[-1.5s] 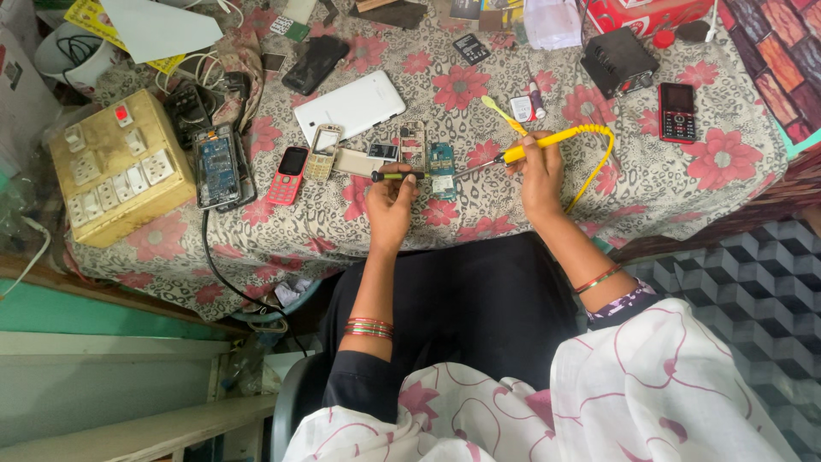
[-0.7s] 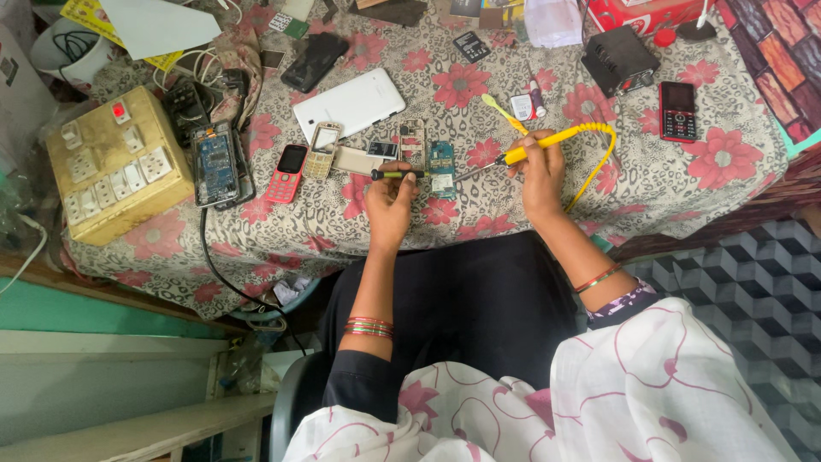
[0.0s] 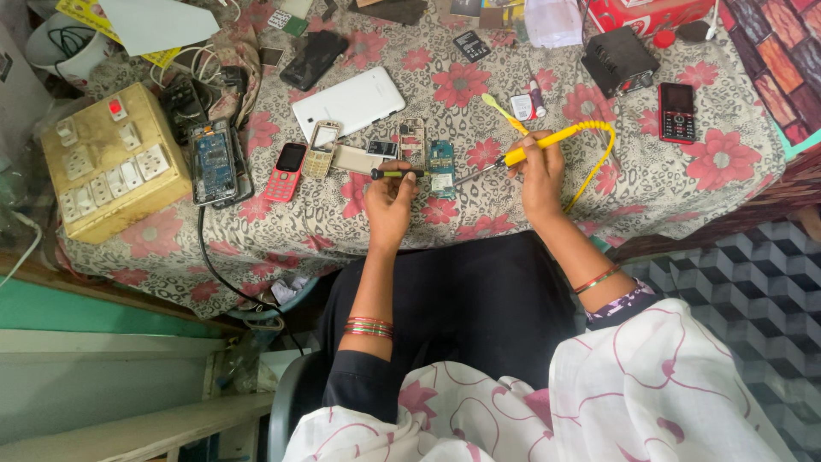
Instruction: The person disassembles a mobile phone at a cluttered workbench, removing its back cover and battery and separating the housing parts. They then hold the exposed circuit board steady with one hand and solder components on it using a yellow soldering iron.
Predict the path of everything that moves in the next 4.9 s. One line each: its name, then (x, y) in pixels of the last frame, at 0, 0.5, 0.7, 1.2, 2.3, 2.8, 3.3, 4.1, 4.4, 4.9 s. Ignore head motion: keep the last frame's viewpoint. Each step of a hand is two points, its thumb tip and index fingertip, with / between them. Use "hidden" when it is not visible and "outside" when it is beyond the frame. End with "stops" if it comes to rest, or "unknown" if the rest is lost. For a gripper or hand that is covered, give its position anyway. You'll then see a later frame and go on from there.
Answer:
yellow soldering iron: (523, 151) (521, 148) (520, 149) (510, 147) (502, 153) (516, 153) (519, 153) (516, 152) (519, 155) (511, 157)
right hand: (530, 140)/(526, 141) (529, 136)/(524, 139) (528, 135)/(522, 138) (514, 136)/(509, 135) (504, 146)/(499, 149) (518, 141)/(516, 142) (522, 141)/(521, 140) (518, 142)/(517, 140) (523, 143)/(520, 143) (515, 146)/(512, 148)

